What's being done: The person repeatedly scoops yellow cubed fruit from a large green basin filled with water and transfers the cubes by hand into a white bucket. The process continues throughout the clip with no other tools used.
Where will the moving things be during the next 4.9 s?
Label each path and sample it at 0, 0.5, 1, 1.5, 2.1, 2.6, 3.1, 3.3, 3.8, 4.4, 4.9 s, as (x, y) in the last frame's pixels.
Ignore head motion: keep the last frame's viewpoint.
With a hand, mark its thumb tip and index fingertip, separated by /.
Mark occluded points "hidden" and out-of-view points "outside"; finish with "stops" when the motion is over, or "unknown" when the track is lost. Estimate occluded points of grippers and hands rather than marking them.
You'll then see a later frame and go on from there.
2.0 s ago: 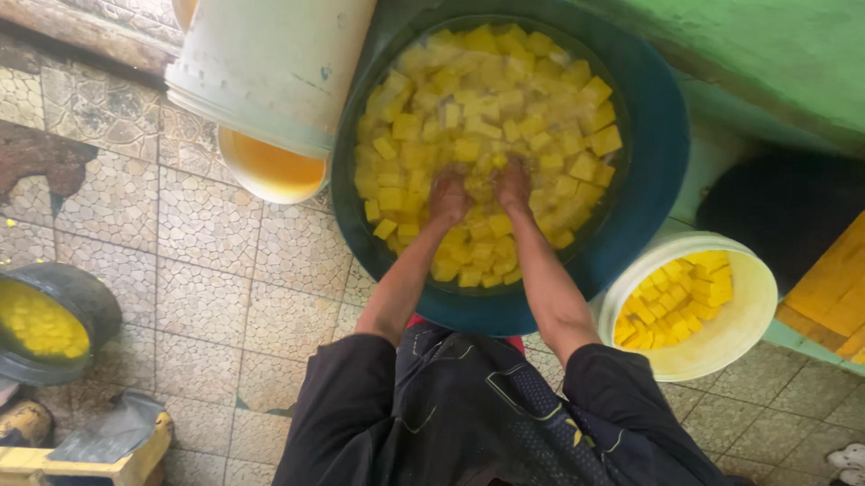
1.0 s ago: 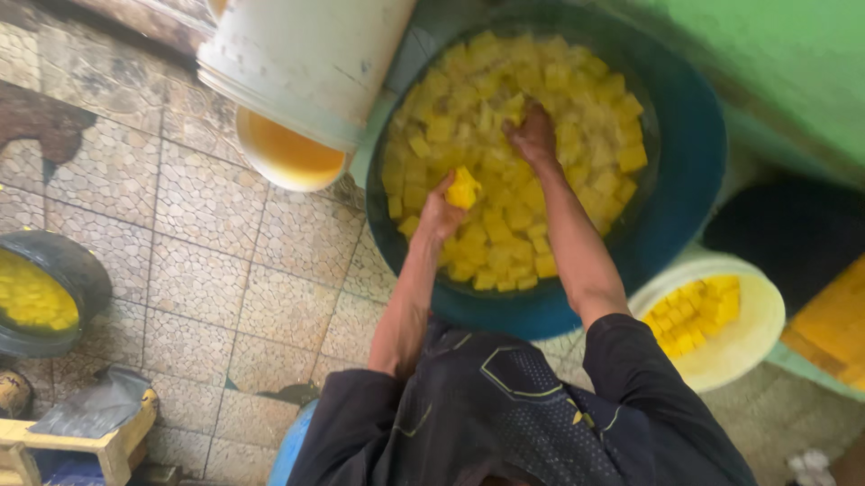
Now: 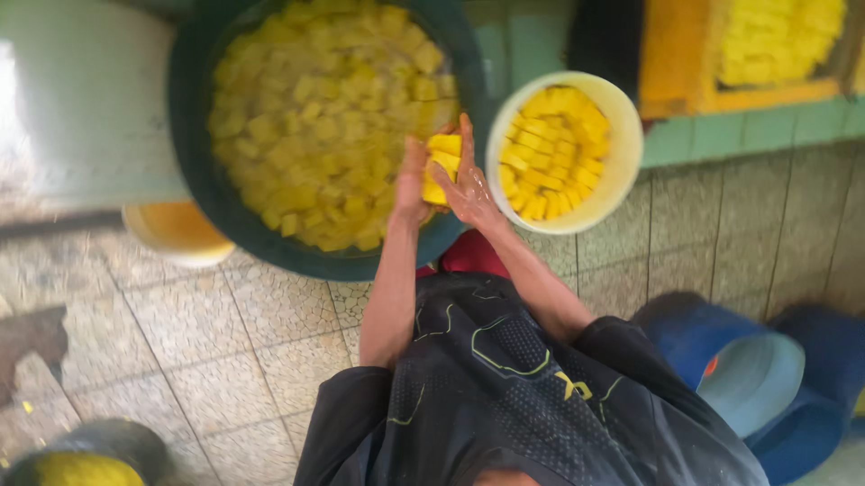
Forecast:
stack of yellow cubes: (442, 167) (520, 157) hidden hidden hidden hidden hidden hidden hidden hidden hidden
stack of yellow cubes: hidden hidden hidden hidden (287, 185) (282, 191) (290, 178) (324, 161) (466, 157) (513, 127) hidden
left hand: (410, 142)/(447, 131) (429, 157)/(434, 147) (285, 188)/(268, 180) (291, 166)/(263, 148) (267, 187)/(272, 168) (256, 186)/(271, 173) (260, 180)/(274, 163) (299, 154)/(312, 141) (438, 133)/(467, 116) (511, 184)/(507, 156) (319, 194)/(301, 180)
right hand: (441, 171)/(469, 128) (513, 166)/(529, 132) (384, 159)/(389, 155) (322, 176)/(334, 164) (313, 161)/(322, 159) (266, 120)/(247, 97) (304, 142)/(304, 119) (336, 151)/(336, 133) (452, 183)/(484, 126) (516, 149)/(525, 113) (383, 167)/(380, 152)

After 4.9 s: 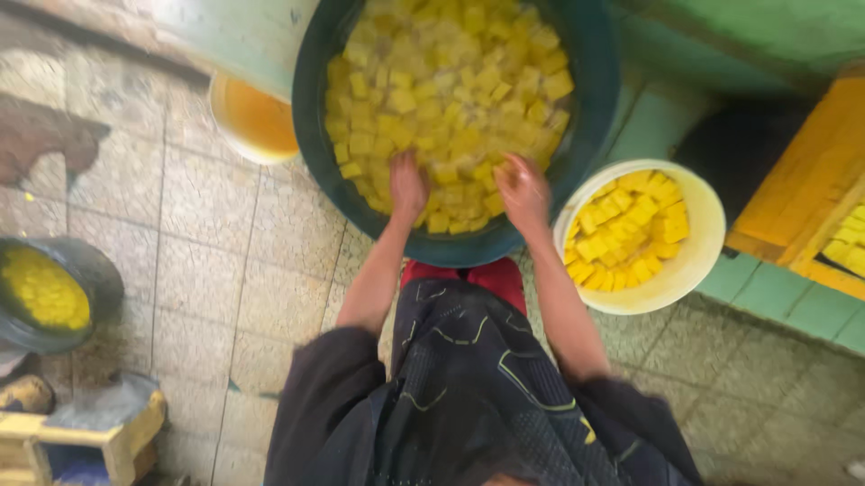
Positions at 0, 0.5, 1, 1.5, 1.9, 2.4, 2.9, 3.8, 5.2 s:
stack of yellow cubes: hidden hidden (407, 157) (388, 138) (373, 137) (353, 132) (376, 131) (641, 232) hidden
left hand: (424, 162)/(415, 141) (432, 150)/(433, 131) (395, 136)/(405, 132) (372, 122)/(381, 114) (359, 125)/(374, 112) (333, 127)/(346, 106) (356, 124)/(366, 109) (536, 182)/(544, 169) (452, 128)/(467, 127)
right hand: (502, 172)/(508, 158) (457, 166)/(471, 159) (415, 143)/(429, 124) (408, 103)/(417, 85) (365, 151)/(364, 101) (383, 101)/(397, 85) (391, 109)/(399, 95) (623, 235)/(660, 223) (499, 156)/(508, 145)

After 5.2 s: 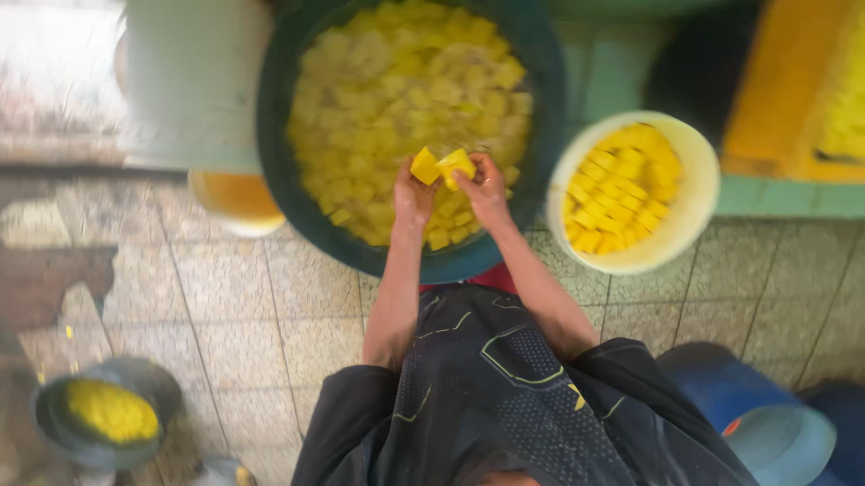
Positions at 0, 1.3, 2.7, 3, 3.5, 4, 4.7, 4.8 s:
stack of yellow cubes: (441, 166) (594, 182) hidden hidden hidden hidden hidden hidden
stack of yellow cubes: hidden hidden (498, 183) (631, 192) hidden hidden hidden hidden
stack of yellow cubes: hidden hidden hidden (411, 201) (435, 204) (410, 224) (400, 208) (403, 206)
left hand: (405, 161)/(419, 154) (597, 219)/(587, 197) (427, 206)/(418, 184) (419, 200)/(413, 184) (439, 207)/(434, 186) (409, 222)/(405, 211) (398, 203)/(397, 195) (395, 197)/(402, 195)
right hand: (453, 173)/(460, 158) (601, 185)/(606, 167) (511, 197)/(511, 168) (633, 197)/(642, 184) (637, 185)/(652, 179) (463, 193)/(464, 179) (437, 218)/(442, 200) (419, 215)/(423, 199)

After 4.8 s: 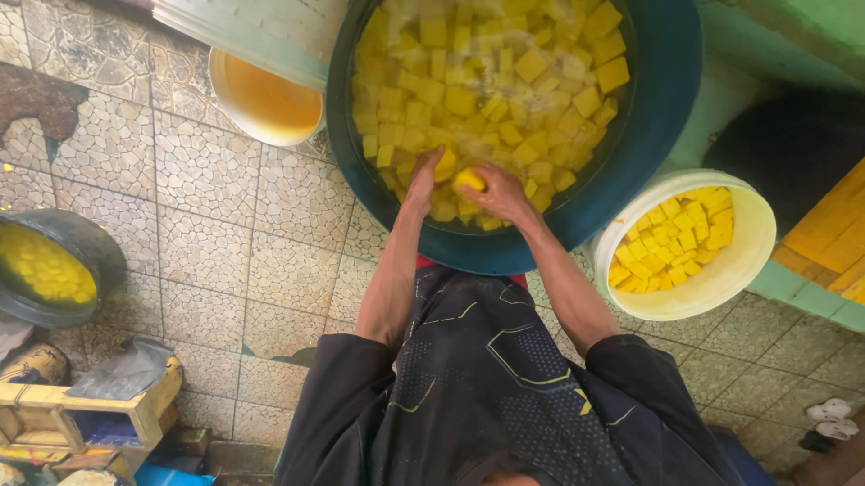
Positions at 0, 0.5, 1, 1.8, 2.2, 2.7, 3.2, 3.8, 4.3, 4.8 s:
stack of yellow cubes: (443, 165) (440, 163) (453, 132) (455, 128) (528, 170) (668, 230) hidden hidden hidden hidden
left hand: (440, 153)/(445, 151) (424, 150)/(441, 142) (426, 121)/(443, 111) (434, 122)/(455, 108) (483, 142)/(516, 134) (662, 244)/(670, 212) (439, 176)/(429, 170) (492, 98)/(501, 72) (440, 104)/(454, 105) (428, 117)/(438, 111)
right hand: (465, 185)/(472, 167) (455, 140)/(468, 119) (470, 156)/(484, 142) (523, 90)/(536, 75) (529, 210)/(563, 176) (672, 235)/(691, 224) (680, 191)/(695, 177) (519, 137)/(534, 126) (480, 68)/(510, 49) (479, 50)/(509, 10)

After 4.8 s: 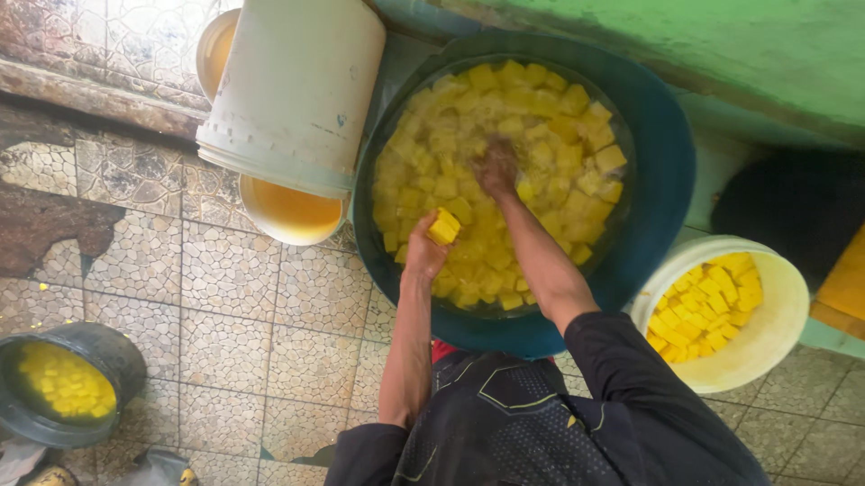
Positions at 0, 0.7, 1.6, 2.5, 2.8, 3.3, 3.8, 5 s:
stack of yellow cubes: (445, 227) (540, 272) hidden hidden hidden hidden hidden hidden
stack of yellow cubes: hidden hidden hidden (500, 223) (436, 236) (411, 236) (406, 249) (615, 312)
left hand: (432, 217)/(441, 210) (508, 237)/(548, 238) (473, 272)/(468, 261) (456, 236)/(444, 214) (419, 221)/(437, 219) (405, 228)/(409, 219) (385, 241)/(400, 230) (607, 300)/(619, 280)
right hand: (471, 155)/(494, 123) (541, 298)/(592, 252) (695, 284)/(724, 271) (496, 229)/(505, 214) (455, 236)/(463, 218) (428, 189)/(438, 171) (384, 197)/(380, 164) (610, 316)/(633, 282)

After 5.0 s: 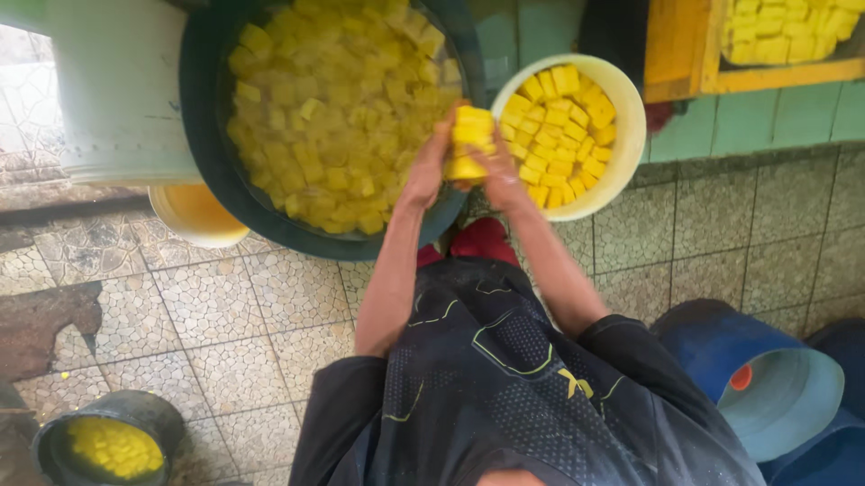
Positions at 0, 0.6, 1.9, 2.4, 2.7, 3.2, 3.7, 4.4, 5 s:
stack of yellow cubes: hidden hidden (298, 154) (268, 164) (269, 154) (264, 153) (280, 137) (555, 166) hidden
left hand: (440, 128)/(456, 110) (355, 187)/(357, 183) (285, 156)/(284, 145) (248, 164)/(254, 151) (249, 161)/(263, 143) (244, 153)/(256, 133) (250, 138)/(269, 118) (499, 129)/(508, 119) (383, 163)/(389, 157)
right hand: (467, 150)/(487, 114) (518, 173)/(505, 153) (311, 137)/(311, 118) (237, 107)/(238, 80) (262, 146)/(252, 122) (255, 64)/(255, 33) (288, 129)/(291, 112) (569, 153)/(558, 152) (547, 204)/(566, 185)

